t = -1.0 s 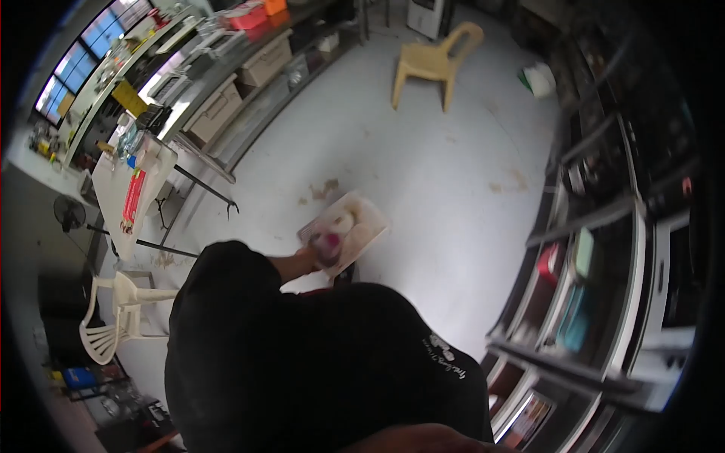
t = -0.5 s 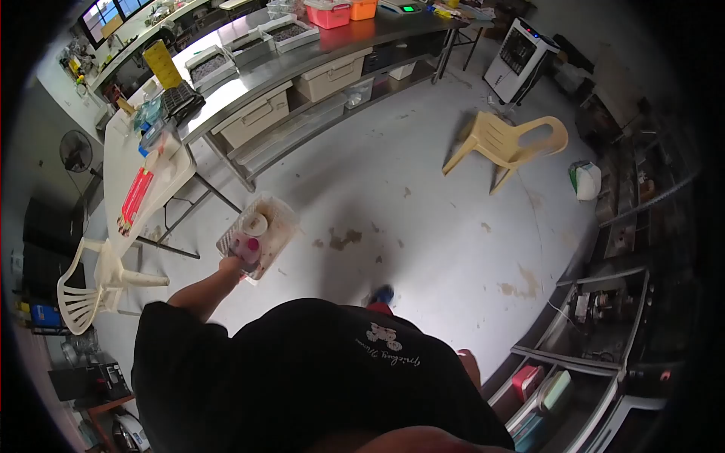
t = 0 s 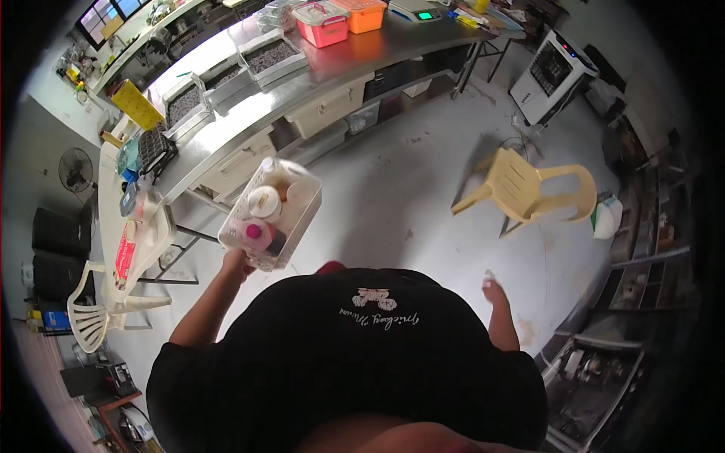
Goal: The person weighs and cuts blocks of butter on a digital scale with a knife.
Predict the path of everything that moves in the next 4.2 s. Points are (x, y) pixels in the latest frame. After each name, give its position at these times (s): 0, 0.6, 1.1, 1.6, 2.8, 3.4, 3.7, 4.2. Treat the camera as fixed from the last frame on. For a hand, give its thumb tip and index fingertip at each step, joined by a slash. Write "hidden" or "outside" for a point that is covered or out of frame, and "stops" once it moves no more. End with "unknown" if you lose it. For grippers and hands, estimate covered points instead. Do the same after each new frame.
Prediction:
white plastic basket with containers: (272, 211) (353, 48) (355, 39) stops
left hand: (247, 248)/(249, 245) (323, 59)/(324, 62) (322, 37)/(313, 44) (374, 263)/(370, 266) (245, 405)/(255, 406) (137, 403)/(139, 405) (96, 345)/(98, 343) (87, 287)/(89, 287)
right hand: (485, 288)/(485, 283) (482, 212)/(484, 212) (516, 158)/(517, 158) (429, 104)/(426, 106) (162, 279)/(162, 283) (100, 284)/(99, 284) (102, 257)/(98, 249) (101, 232)/(99, 224)

